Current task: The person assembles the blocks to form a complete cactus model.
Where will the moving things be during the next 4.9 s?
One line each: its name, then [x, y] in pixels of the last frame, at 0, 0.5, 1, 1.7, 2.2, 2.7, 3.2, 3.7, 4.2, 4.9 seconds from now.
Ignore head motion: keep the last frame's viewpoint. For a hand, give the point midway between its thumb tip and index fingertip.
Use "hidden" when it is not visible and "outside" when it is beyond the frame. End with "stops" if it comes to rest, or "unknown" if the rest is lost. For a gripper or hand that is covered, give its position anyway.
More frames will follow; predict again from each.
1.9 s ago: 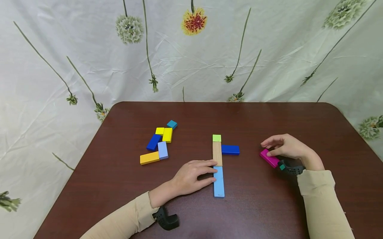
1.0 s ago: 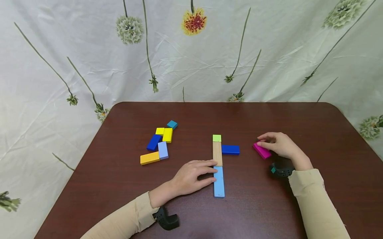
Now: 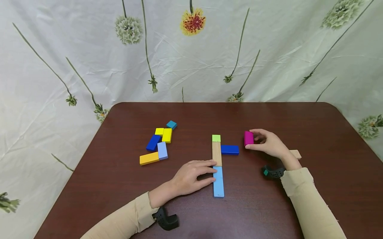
magenta rectangular block: [249, 139] [243, 136] [241, 137] [236, 137] stops
short natural wood block: [295, 154] [295, 154] [295, 154] [295, 154] [295, 154] [295, 154] [295, 154] [295, 154] [290, 155] [286, 151]
right hand: [241, 138] [236, 135] [235, 134] [230, 136] [229, 137] [231, 136] [246, 133] [266, 139] [277, 147] [275, 146]

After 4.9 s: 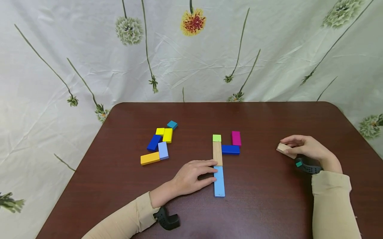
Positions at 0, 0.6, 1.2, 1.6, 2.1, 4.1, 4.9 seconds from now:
short natural wood block: [287, 151] [275, 144] [267, 136] [254, 126] [244, 122] [234, 125] [233, 125]
right hand: [276, 146] [265, 139] [259, 134] [247, 127] [237, 122] [227, 124] [234, 120]

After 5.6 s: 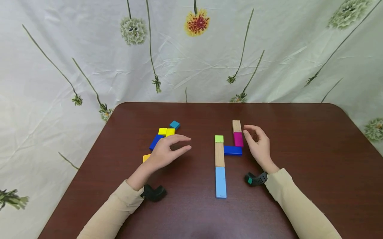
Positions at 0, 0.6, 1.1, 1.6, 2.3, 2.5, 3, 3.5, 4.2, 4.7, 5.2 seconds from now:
lavender-blue rectangular block: [166, 151] [166, 151] [166, 151] [165, 150] [173, 148] [180, 146] [193, 137] [204, 129] [210, 126] stops
left hand: [183, 144] [163, 142] [160, 145] [161, 149] [169, 147] [175, 145] [189, 135] [199, 127] [205, 123] [201, 124] [200, 124]
right hand: [237, 129] [225, 147] [218, 160] [216, 162] stops

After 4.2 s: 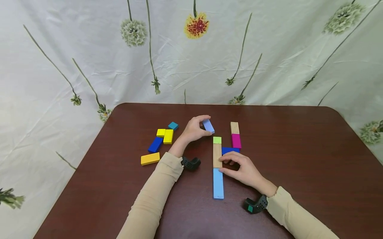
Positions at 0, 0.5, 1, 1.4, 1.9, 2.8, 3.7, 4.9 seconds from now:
lavender-blue rectangular block: [208, 127] [206, 128] [209, 129] [213, 128] [218, 130] stops
left hand: [203, 125] [200, 125] [199, 125] [203, 125] [209, 128] [208, 129] [198, 123] [160, 126]

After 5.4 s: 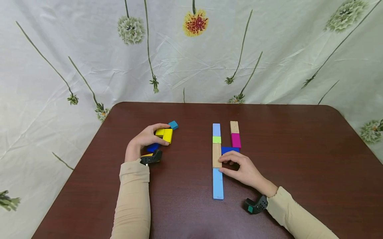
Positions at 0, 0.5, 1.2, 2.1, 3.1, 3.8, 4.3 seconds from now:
yellow rectangular block: [168, 136] [168, 133] [186, 119] [207, 119] [210, 117] [212, 117] [215, 117]
left hand: [162, 134] [162, 133] [179, 119] [199, 118] [202, 115] [203, 116] [207, 118]

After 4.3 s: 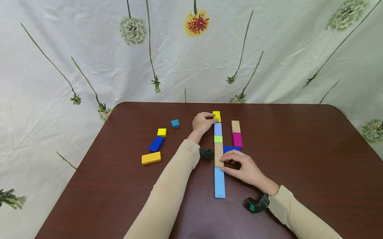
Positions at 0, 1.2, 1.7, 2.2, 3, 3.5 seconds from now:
left hand: [209, 117] [209, 119] [208, 119] [200, 116] [172, 108] [166, 113]

